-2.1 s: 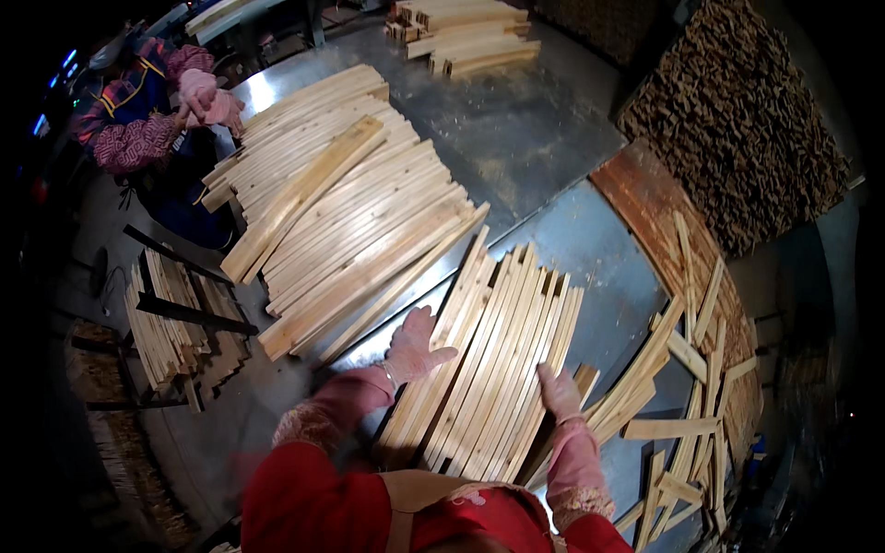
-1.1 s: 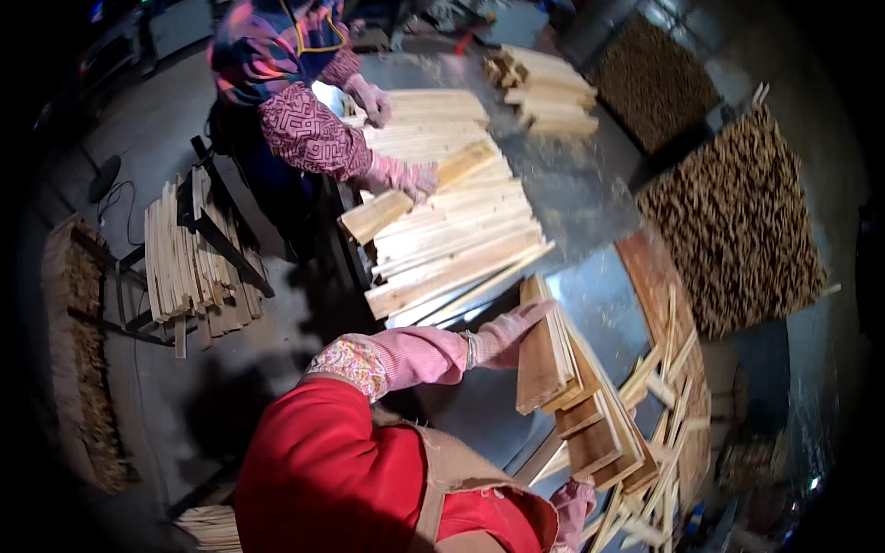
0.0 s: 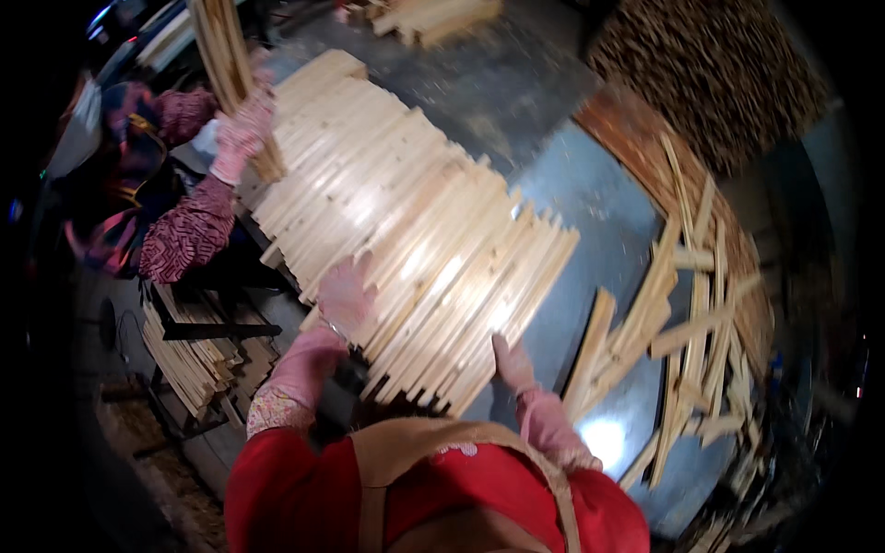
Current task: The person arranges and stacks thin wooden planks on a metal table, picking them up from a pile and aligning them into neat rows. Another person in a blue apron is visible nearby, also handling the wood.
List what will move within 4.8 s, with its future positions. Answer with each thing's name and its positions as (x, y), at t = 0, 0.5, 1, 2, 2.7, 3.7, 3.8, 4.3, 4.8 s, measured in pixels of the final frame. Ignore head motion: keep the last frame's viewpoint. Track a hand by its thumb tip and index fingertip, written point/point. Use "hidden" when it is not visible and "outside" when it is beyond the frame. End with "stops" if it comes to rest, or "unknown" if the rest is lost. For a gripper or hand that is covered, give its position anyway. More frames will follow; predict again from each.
bundle of thin wooden planks: (463, 311) (458, 280) (404, 231) (410, 232) (390, 241) (379, 221) stops
yellowish wooden plank: hidden hidden hidden hidden hidden (323, 186) (320, 187) (447, 169) (423, 212)
left hand: (374, 289)/(365, 254) (378, 287)/(370, 253) (328, 228)/(320, 200) (387, 255)/(389, 231) (317, 276)/(312, 271) (289, 238)/(279, 246) (282, 194)/(268, 204) (384, 253)/(365, 210) (385, 295)/(361, 245)
right hand: (497, 335)/(512, 326) (514, 313)/(524, 305) (461, 251)/(474, 241) (444, 263)/(453, 261) (417, 301)/(424, 293) (340, 226)/(337, 179) (333, 196)/(336, 151) (474, 143)/(475, 135) (398, 277)/(433, 276)

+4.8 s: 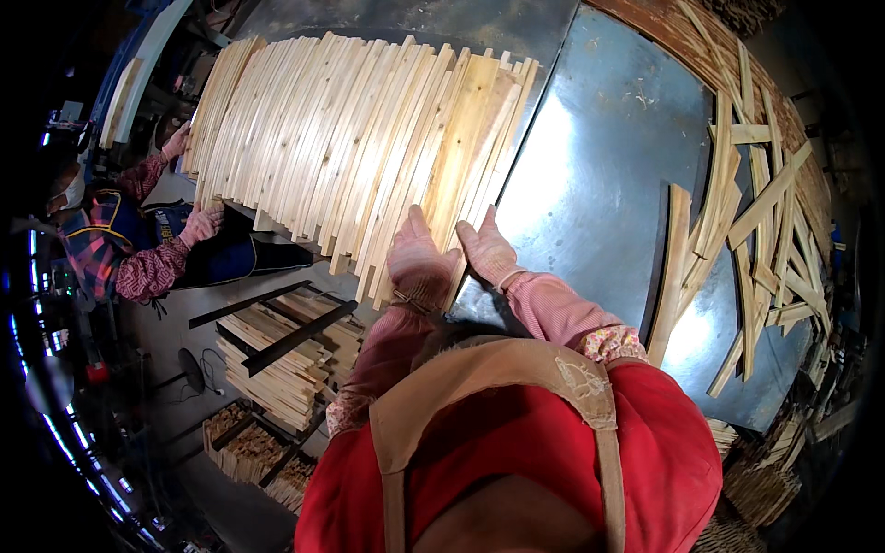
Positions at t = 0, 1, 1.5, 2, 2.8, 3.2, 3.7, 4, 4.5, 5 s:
yellowish wooden plank: (463, 149) (438, 191) stops
tan wooden plank: hidden (637, 235) (618, 213) (579, 230) (564, 242) (554, 231) (485, 250) (388, 319) (430, 543) (460, 476)
streaked wooden plank: hidden (713, 212) (628, 219) (587, 235) (572, 243) (566, 233) hidden hidden hidden hidden
knotty wooden plank: hidden hidden (706, 225) (719, 217) (587, 251) (579, 242) hidden hidden hidden hidden
knotty wooden plank: (672, 270) (672, 270) (672, 270) (672, 270) (666, 260) (588, 248) hidden hidden hidden hidden
left hand: (453, 248)/(410, 207) (622, 277)/(617, 276) (624, 263)/(610, 241) (566, 253)/(570, 254) (547, 246)/(576, 268) (556, 273)/(548, 268) (463, 297)/(494, 290) (431, 358)/(422, 327) (458, 534)/(455, 534) (476, 467)/(483, 462)
right hand: (460, 226)/(495, 211) (680, 237)/(703, 231) (608, 298)/(619, 268) (693, 245)/(707, 242) (644, 288)/(652, 275) (549, 288)/(563, 270) (480, 273)/(499, 244) (519, 264)/(510, 255) (547, 304)/(539, 279) (617, 321)/(609, 301)

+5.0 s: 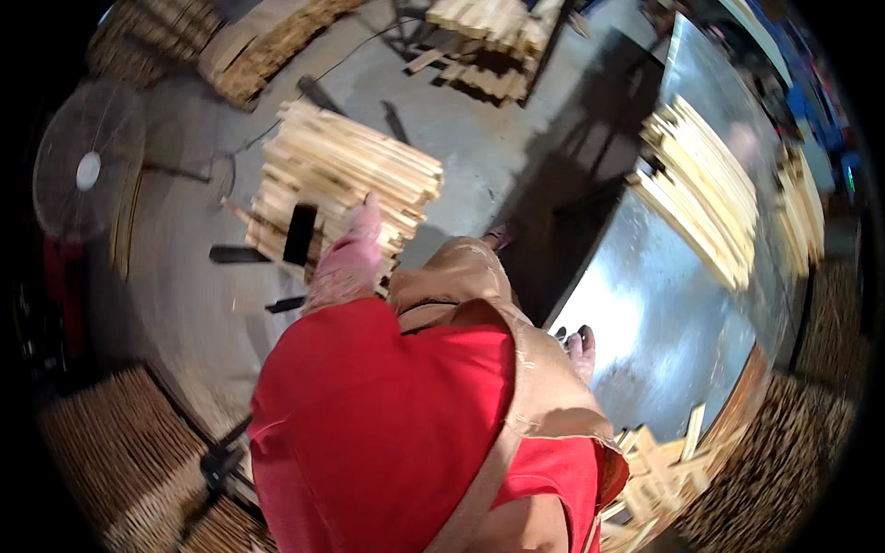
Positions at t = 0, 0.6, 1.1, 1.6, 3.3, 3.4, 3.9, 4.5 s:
golden wooden plank: hidden (597, 430) (634, 374) (699, 391) hidden hidden hidden hidden
pale wooden plank: hidden (669, 441) (681, 445) (714, 410) (679, 235) (679, 228) hidden hidden
light brown wooden plank: hidden (651, 473) (651, 473) (651, 432) (664, 241) (680, 241) (683, 280) (771, 289)
golden knotty wooden plank: hidden hidden hidden hidden (611, 394) (611, 394) (599, 404) (640, 385)
left hand: (370, 198)/(366, 210) (590, 245)/(587, 239) (616, 382)/(611, 366) (702, 391)/(716, 381) (650, 206)/(660, 197) (646, 212)/(655, 207) (643, 275)/(641, 270) (680, 327)/(677, 320)
right hand: (574, 337)/(582, 329) (550, 444)/(563, 462) (676, 426)/(666, 436) (673, 431)/(668, 451) (636, 211)/(637, 238) (644, 205)/(633, 217) (564, 377)/(582, 396) (581, 407)/(589, 416)

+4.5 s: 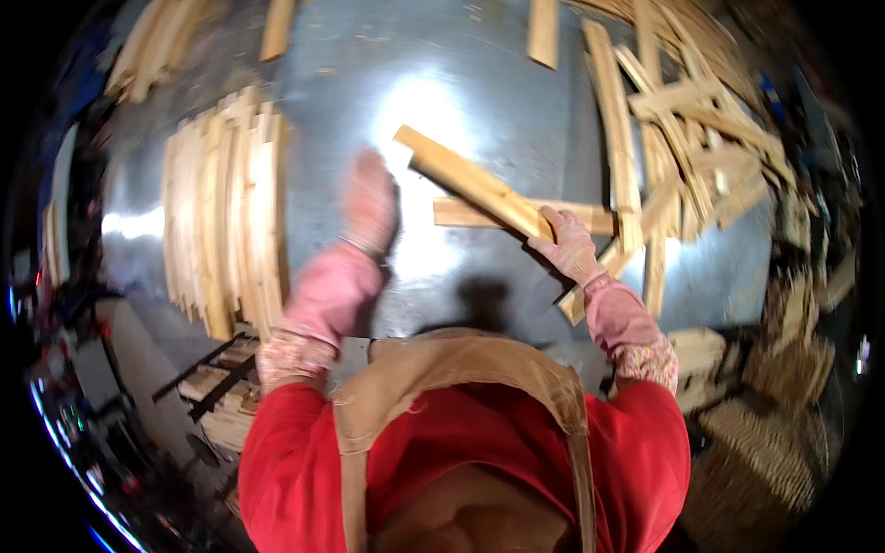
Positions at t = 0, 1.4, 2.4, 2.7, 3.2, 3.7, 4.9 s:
golden knotty wooden plank: (477, 184) (463, 168) (285, 225) (285, 225) hidden hidden hidden
tan wooden plank: hidden (535, 58) (436, 126) (419, 160) (320, 91) (274, 16) (274, 16)
wide wooden plank: hidden hidden (427, 122) (455, 174) (416, 169) (455, 110) (409, 128)
pale wooden plank: hidden outside outside outside outside outside (429, 91)
left hand: (378, 168)/(374, 165) (427, 225)/(430, 227) (371, 232)/(372, 221) (398, 260)/(395, 249) (307, 160)/(308, 157) (414, 16)/outside (397, 172)/(428, 173)
right hand: (530, 239)/(539, 208) (486, 181)/(502, 161) (436, 179)/(437, 168) (468, 173)/(461, 173) (411, 217)/(412, 205) (445, 161)/(447, 148) (489, 156)/(508, 139)

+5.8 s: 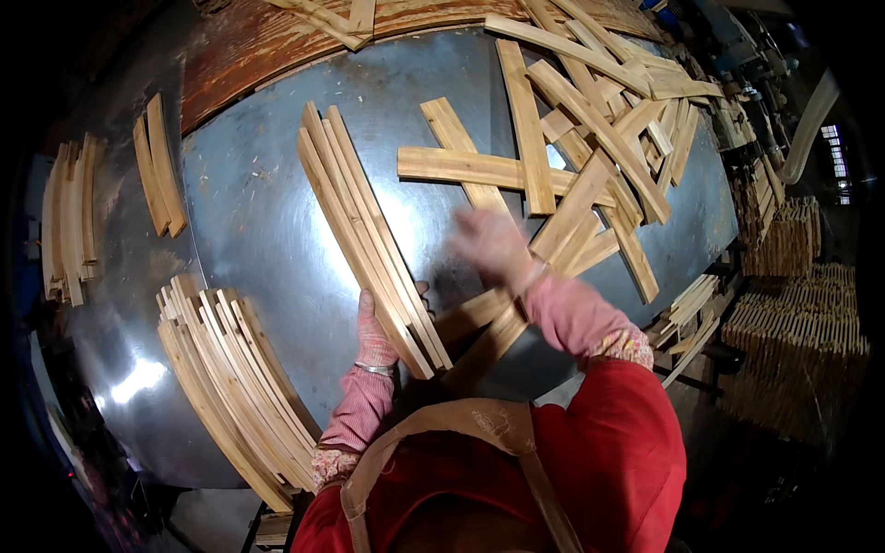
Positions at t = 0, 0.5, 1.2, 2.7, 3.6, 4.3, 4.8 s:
wide wooden plank: (357, 256) (303, 322) (298, 404) hidden hidden hidden hidden
smooth wooden plank: (527, 127) (490, 173) (317, 325) (308, 372) hidden hidden hidden
pale knotty wooden plank: (465, 159) (465, 159) (465, 159) (465, 159) (511, 190) hidden hidden
long wooden plank: hidden hidden hidden (558, 159) (558, 159) (434, 128) (475, 121)
brownish wooden plank: hidden hidden hidden (456, 235) (456, 235) (456, 235) (434, 319)
left hand: (356, 289)/(403, 276) (355, 386)/(317, 382) (382, 411)/(338, 389) (362, 427)/(327, 405) (361, 414)/(330, 405) (364, 426)/(335, 426) (361, 418)/(328, 418)
right hand: (455, 237)/(467, 210) (524, 218)/(504, 200) (373, 384)/(352, 351) (428, 339)/(420, 317) (534, 215)/(532, 183) (393, 164)/(384, 132) (450, 310)/(456, 279)

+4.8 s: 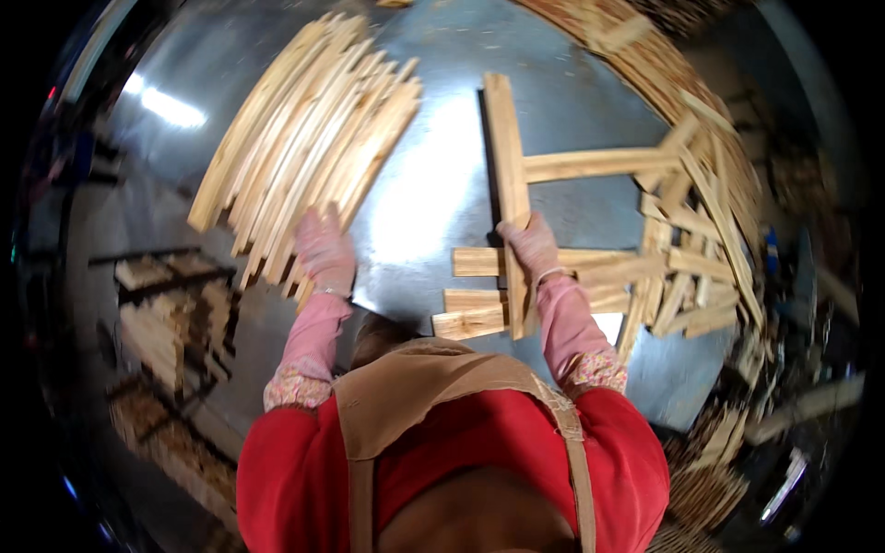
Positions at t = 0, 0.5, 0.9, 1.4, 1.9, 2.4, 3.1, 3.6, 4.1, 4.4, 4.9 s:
brownish wooden plank: (509, 200) (652, 392) (607, 477) (583, 450) hidden hidden hidden hidden hidden hidden hidden
golden wooden plank: (484, 321) (484, 321) (498, 315) (517, 308) (535, 300) (448, 209) (363, 165) hidden hidden hidden hidden
light brown wooden plank: (491, 261) (539, 245) (561, 254) (593, 268) (623, 281) (495, 206) (398, 157) hidden hidden hidden hidden
long pale wooden plank: hidden hidden hidden hidden hidden (600, 165) (600, 165) (570, 93) (571, 83) (524, 131) (404, 168)
long pale wooden plank: hidden hidden hidden hidden hidden hidden (680, 150) (627, 98) (636, 111) (547, 139) (423, 156)
left hand: (347, 235)/(329, 204) (482, 303)/(495, 259) (494, 290)/(519, 256) (509, 305)/(523, 272) (496, 341)/(496, 304) (455, 179)/(462, 188) (357, 220)/(347, 178) (472, 119)/(472, 87) (507, 89)/(496, 110) (494, 175)/(488, 184) (364, 258)/(357, 223)
right hand: (502, 225)/(520, 218) (623, 388)/(623, 389) (587, 467)/(578, 471) (577, 448)/(572, 447) (584, 396)/(594, 387) (498, 231)/(490, 219) (624, 153)/(627, 142) (655, 154)/(663, 130) (637, 171)/(621, 169) (488, 225)/(487, 215) (572, 155)/(594, 172)

